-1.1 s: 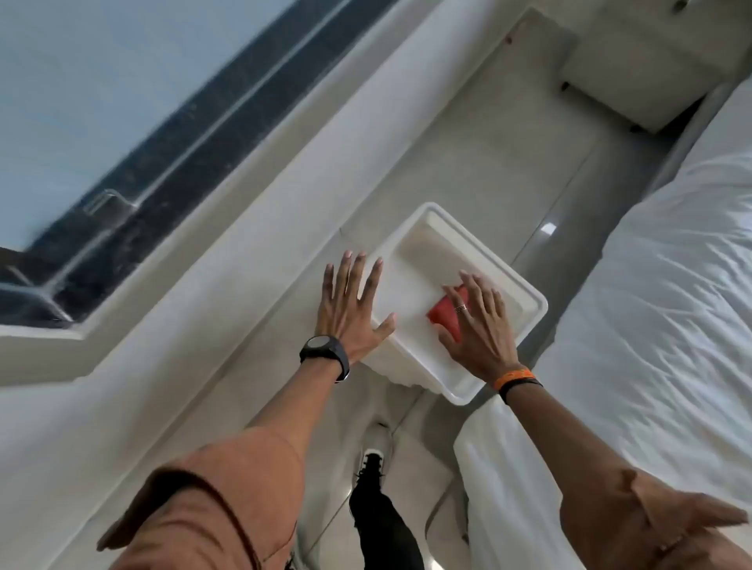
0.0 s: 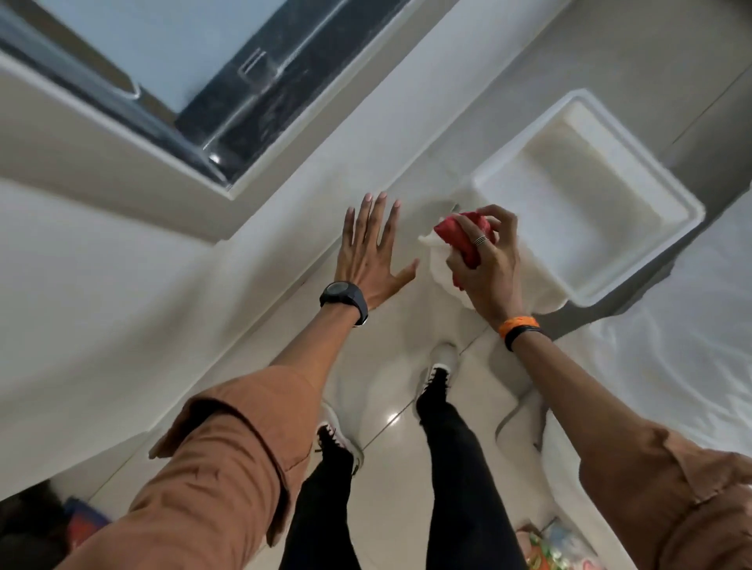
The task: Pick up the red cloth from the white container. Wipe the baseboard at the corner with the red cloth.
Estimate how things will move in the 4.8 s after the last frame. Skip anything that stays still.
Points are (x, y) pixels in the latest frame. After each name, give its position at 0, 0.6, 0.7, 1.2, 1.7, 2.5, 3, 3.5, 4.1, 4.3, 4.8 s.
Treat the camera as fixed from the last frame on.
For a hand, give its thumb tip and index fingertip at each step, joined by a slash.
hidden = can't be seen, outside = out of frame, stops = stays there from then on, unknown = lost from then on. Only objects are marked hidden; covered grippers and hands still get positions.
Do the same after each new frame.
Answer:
red cloth: (465, 241) (326, 322) (321, 316) (319, 287) (321, 281) (294, 307) (287, 311) (299, 301) (317, 283) (300, 297) (314, 313)
left hand: (417, 257)/(392, 203) (289, 323)/(279, 290) (285, 317)/(277, 285) (282, 310)/(285, 287) (282, 315)/(282, 290) (279, 317)/(279, 291) (268, 318)/(277, 296) (267, 318)/(277, 296) (265, 318)/(276, 297) (268, 319)/(277, 296) (274, 331)/(271, 296)
right hand: (456, 251)/(458, 219) (323, 324)/(327, 313) (317, 318)/(321, 307) (308, 297)/(311, 281) (311, 288)/(315, 275) (286, 316)/(287, 310) (283, 320)/(282, 316) (295, 307)/(295, 304) (313, 287)/(310, 280) (300, 308)/(295, 301) (312, 315)/(304, 307)

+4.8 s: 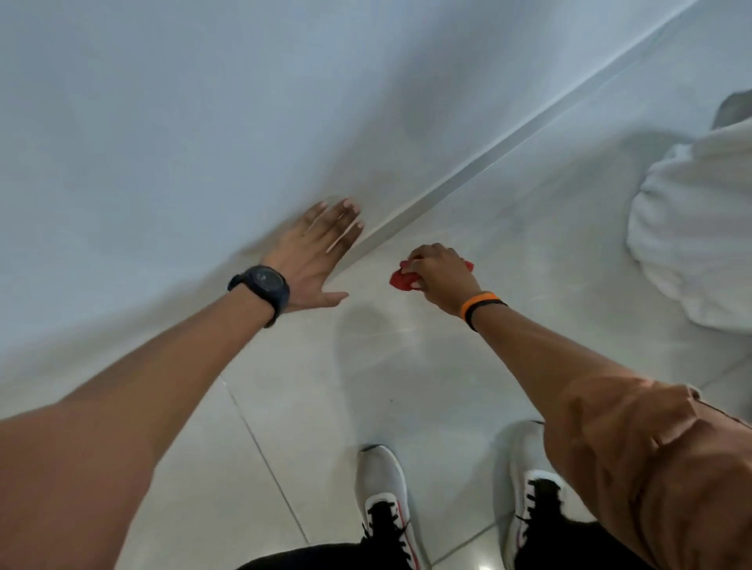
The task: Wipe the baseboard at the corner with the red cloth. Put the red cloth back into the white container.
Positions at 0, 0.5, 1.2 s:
left hand: (351, 289)/(361, 212) outside unknown

